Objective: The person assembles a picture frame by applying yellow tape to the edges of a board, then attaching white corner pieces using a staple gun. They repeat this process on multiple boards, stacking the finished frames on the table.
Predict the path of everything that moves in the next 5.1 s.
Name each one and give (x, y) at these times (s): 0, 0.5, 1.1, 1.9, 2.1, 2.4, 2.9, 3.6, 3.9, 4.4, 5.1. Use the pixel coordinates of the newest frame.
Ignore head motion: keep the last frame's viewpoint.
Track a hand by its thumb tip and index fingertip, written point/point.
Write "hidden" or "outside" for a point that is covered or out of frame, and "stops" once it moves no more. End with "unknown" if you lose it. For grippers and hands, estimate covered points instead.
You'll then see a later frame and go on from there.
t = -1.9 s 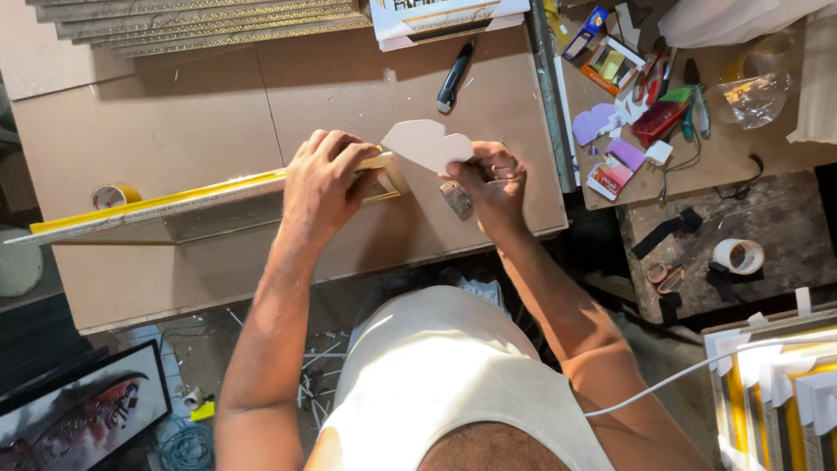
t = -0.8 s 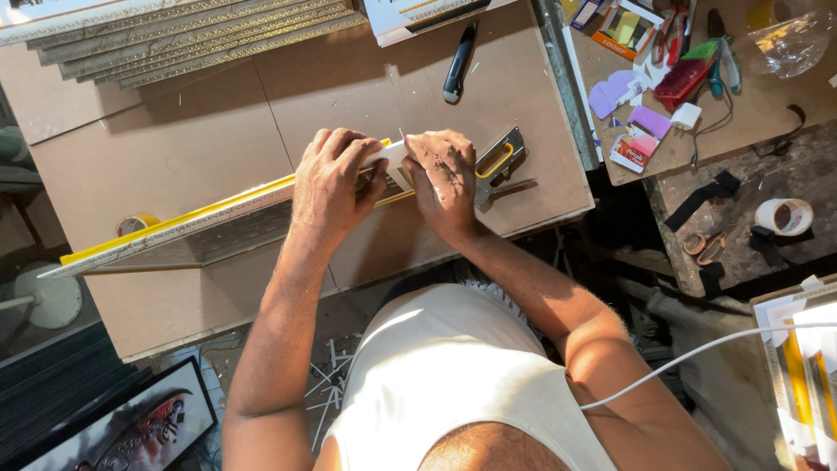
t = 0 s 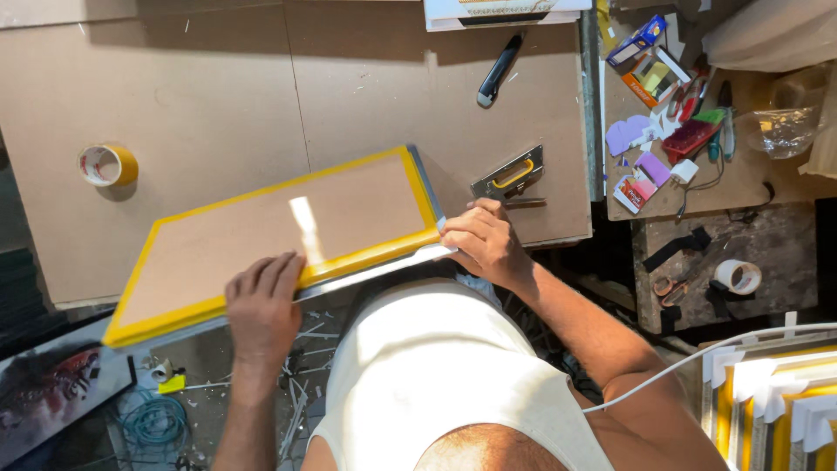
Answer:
metal staple gun: (510, 178) (510, 178) (487, 216) (460, 229) (488, 212) (450, 216) (426, 198) (484, 193) (489, 236) (490, 251) (498, 245)
white paper corner piece: (438, 242) (427, 213) (436, 212) (434, 217) (452, 214) stops
left hand: (287, 295)/(296, 259) (401, 255)/(399, 206) (417, 228)/(413, 209) (415, 241)/(410, 211) (371, 256)/(348, 215) (380, 251)/(367, 225) (482, 198)/(472, 191) (584, 168)/(569, 166) (570, 218)/(554, 213) (560, 230)/(547, 224) (572, 219)/(555, 211)
right hand: (442, 252)/(451, 241) (423, 227)/(418, 219) (471, 233)/(480, 214) (429, 240)/(456, 235) (472, 227)/(485, 216) (442, 229)/(451, 228) (536, 251)/(540, 226) (684, 191)/(672, 177) (755, 90)/(749, 73) (755, 73)/(761, 65) (742, 76)/(735, 59)

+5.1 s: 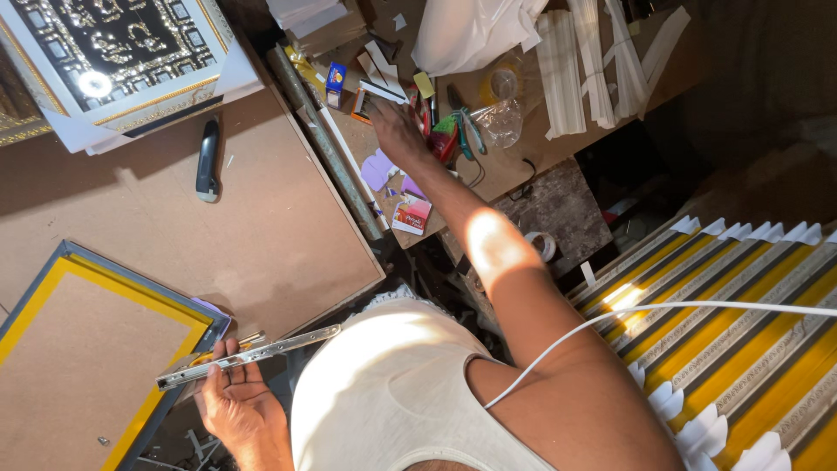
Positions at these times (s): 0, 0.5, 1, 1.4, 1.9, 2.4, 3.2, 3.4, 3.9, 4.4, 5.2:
picture frame with yellow tape: (85, 373) (85, 373) (85, 373) (85, 373) (85, 373) (85, 373) (42, 425) (36, 428) (10, 439) outside outside
metal staple gun: (235, 360) (215, 397) (150, 433) (154, 435) (149, 452) (147, 449) (164, 359) (169, 354) (153, 357) (77, 423) (97, 414)
white paper corner piece: (220, 318) (220, 318) (220, 318) (220, 318) (220, 318) (220, 318) (220, 318) (210, 317) (197, 336) (162, 346) (108, 409)
strip of staples: hidden hidden (327, 131) (126, 396) hidden hidden hidden hidden hidden hidden hidden
left hand: (209, 370)/(207, 353) (198, 406)/(198, 394) (185, 397)/(171, 384) (218, 375)/(189, 341) (199, 391)/(179, 359) (233, 375)/(225, 344) (153, 409)/(105, 394) (133, 400)/(94, 387) (122, 396)/(113, 381) (119, 396)/(111, 385) outside
right hand: (379, 114)/(364, 100) (363, 108)/(359, 106) (318, 133)/(312, 113) (139, 386)/(108, 387) (161, 381)/(122, 347) (204, 393)/(184, 353) (214, 336)/(223, 324) (221, 335)/(223, 322) (186, 349)/(216, 330) (130, 404)/(159, 386) (135, 414)/(149, 375)

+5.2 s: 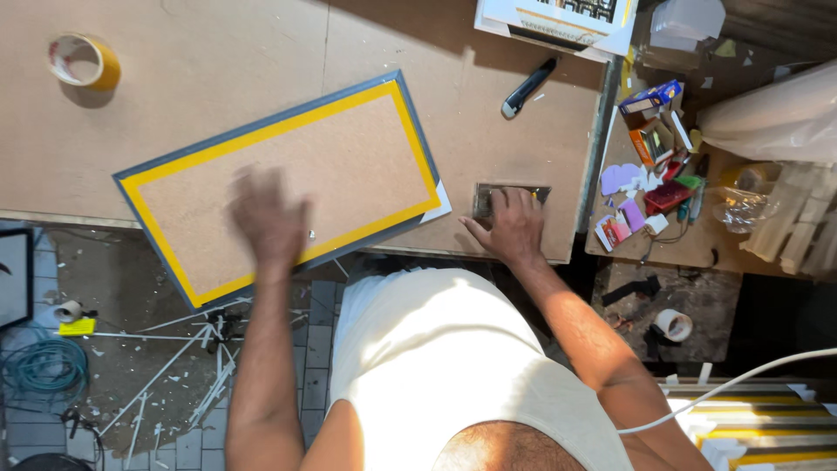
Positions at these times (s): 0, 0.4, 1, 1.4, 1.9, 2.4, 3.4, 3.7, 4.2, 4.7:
picture frame with yellow tape: (281, 190) (271, 213) (383, 350) (328, 296) (262, 270) (217, 231) (223, 212) (196, 288) (287, 269) (292, 231)
metal staple gun: (507, 200) (540, 204) stops
white paper corner piece: (441, 204) (445, 191) hidden hidden hidden hidden hidden hidden (314, 112) hidden
white paper corner piece: hidden hidden hidden hidden (622, 180) (635, 81) (568, 159) (501, 257) (415, 336) (420, 279)
left hand: (310, 202)/(274, 170) (156, 290)/(106, 270) outside/(505, 387) (559, 416)/(533, 288) (615, 412)/(499, 230) (522, 202)/(510, 165) (522, 189)/(522, 152) (483, 276)/(463, 231) (312, 390)/(313, 316) (373, 309)/(371, 278)
right hand: (461, 222)/(493, 200) (423, 234)/(416, 213) (485, 189)/(493, 157) (606, 185)/(629, 183) (616, 179)/(621, 180) (650, 101)/(658, 103) (517, 166)/(597, 136) (456, 304)/(474, 218) (419, 326)/(427, 323) (431, 277)/(431, 276)

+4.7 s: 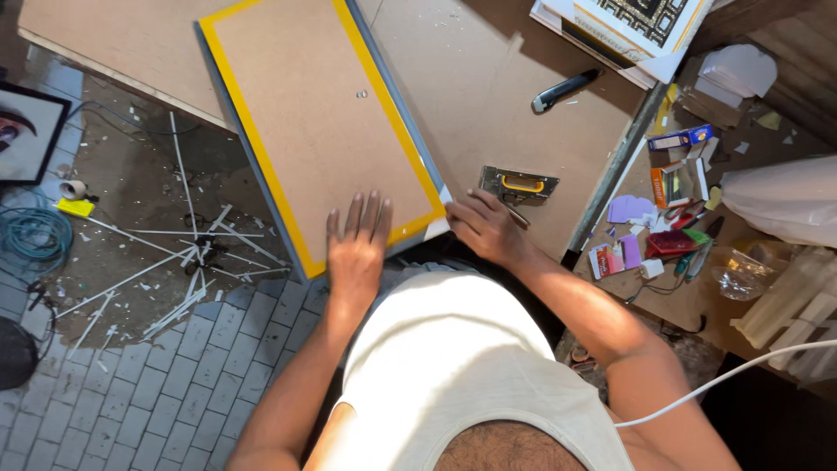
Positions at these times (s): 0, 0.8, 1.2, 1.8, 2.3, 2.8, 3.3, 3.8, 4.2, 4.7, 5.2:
picture frame with yellow tape: (320, 118) (299, 94) (303, 98) (303, 102) (322, 82) (426, 76) (471, 43) outside outside outside (442, 18)
metal staple gun: (518, 187) (500, 191) (459, 198) (477, 205) (553, 177) stops
white paper corner piece: (441, 218) (438, 177) (433, 172) (434, 182) hidden hidden hidden hidden hidden hidden hidden
white paper corner piece: hidden hidden hidden hidden hidden hidden (710, 191) (631, 88) (599, 83) (615, 91) (588, 124)
left hand: (376, 240)/(386, 201) (439, 196)/(435, 179) (435, 192)/(430, 175) (419, 182)/(400, 141) (324, 139)/(289, 127) (462, 80)/(440, 70) (570, 103)/(554, 86) (602, 92)/(612, 55) (617, 69)/(645, 26) (604, 79)/(624, 59) (558, 136)/(589, 107)
right hand: (452, 223)/(453, 220) (487, 208)/(502, 182) (448, 200)/(463, 197) (454, 202)/(483, 200) (463, 196)/(456, 169) (670, 174)/(698, 164) (717, 190)/(713, 189) (642, 134)/(645, 129) (578, 119)/(591, 116) (604, 113)/(638, 115) (574, 134)/(597, 126)

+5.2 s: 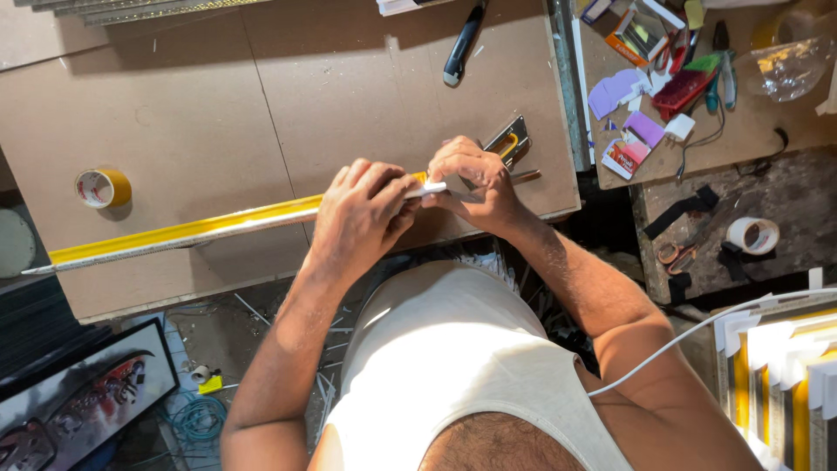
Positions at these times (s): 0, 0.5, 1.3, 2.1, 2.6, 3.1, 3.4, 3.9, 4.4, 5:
picture frame with yellow tape: (235, 225) (256, 239) (240, 238) (236, 244) (243, 239) (190, 350) (265, 313) (275, 242) (156, 307) (68, 342)
metal staple gun: (507, 144) (507, 144) (484, 164) (432, 201) (490, 160) stops
white paper corner piece: hidden (117, 250) (119, 280) (120, 287) (111, 292) outside outside outside outside hidden
white paper corner piece: hidden (335, 110) (280, 102) (274, 109) (278, 109) hidden hidden hidden hidden hidden
white paper corner piece: (426, 188) (397, 212) (386, 188) (380, 189) (368, 196) hidden hidden hidden hidden hidden
white paper corner piece: hidden hidden hidden hidden hidden hidden hidden (654, 76) (544, 9) (265, 135)
left hand: (412, 214)/(413, 178) (298, 277)/(299, 249) (390, 207)/(380, 190) (389, 210)/(379, 192) (185, 299)/(146, 325) outside (281, 357)/(226, 340) (287, 302)/(244, 297) (346, 223)/(256, 205) (256, 193)/(149, 153)
right hand: (421, 207)/(435, 183) (409, 217)/(405, 210) (453, 203)/(448, 157) (391, 214)/(418, 208) (381, 234)/(367, 210) (379, 199)/(355, 180) (499, 136)/(491, 109) (628, 90)/(639, 85) (600, 24)/(608, 7) (360, 140)/(375, 91)

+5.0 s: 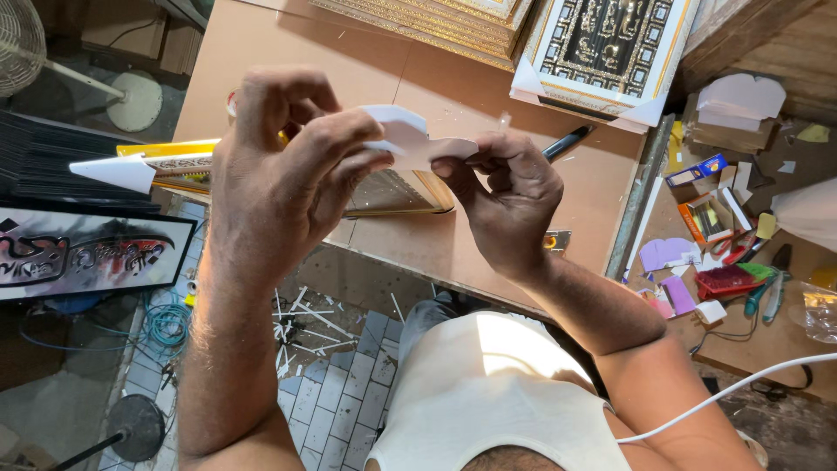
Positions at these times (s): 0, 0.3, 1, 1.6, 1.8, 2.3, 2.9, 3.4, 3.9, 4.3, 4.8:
picture frame with yellow tape: (262, 177) (259, 170) (322, 279) (339, 312) (340, 245) (337, 206) (326, 207) (320, 212) (333, 204) (341, 205) (440, 73)
metal staple gun: (556, 241) (556, 241) (556, 241) (556, 241) (556, 241) (556, 241) (500, 260) (467, 264) (490, 258) (527, 248) hidden
white paper corner piece: (115, 171) (122, 174) (150, 413) (239, 466) (300, 386) (370, 322) (360, 317) (357, 318) (367, 326) (377, 333) (400, 235)
white paper corner piece: hidden hidden hidden hidden hidden (248, 172) (241, 180) (243, 176) (245, 171) (237, 155) outside
white paper corner piece: hidden hidden (422, 160) (387, 168) (355, 121) hidden hidden hidden hidden (342, 106) hidden
white paper corner piece: (412, 139) (411, 151) (344, 368) (392, 423) (417, 323) (445, 257) (439, 252) (432, 251) (444, 258) (481, 247) (574, 165)
left hand: (392, 158)/(368, 122) (398, 170)/(378, 138) (283, 364)/(280, 325) (334, 428)/(338, 368) (358, 360)/(365, 311) (430, 291)/(423, 247) (448, 264)/(443, 248) (443, 264)/(437, 248) (391, 256)/(342, 244) (355, 275)/(358, 263) (341, 210)/(334, 145)
right hand: (443, 166)/(465, 146) (425, 159)/(444, 144) (362, 398)/(376, 345) (420, 412)/(420, 406) (441, 326)/(436, 327) (458, 268)/(453, 260) (485, 271)/(498, 259) (446, 270)/(468, 267) (466, 275)/(490, 257) (469, 266)/(458, 267) (504, 187)/(501, 150)

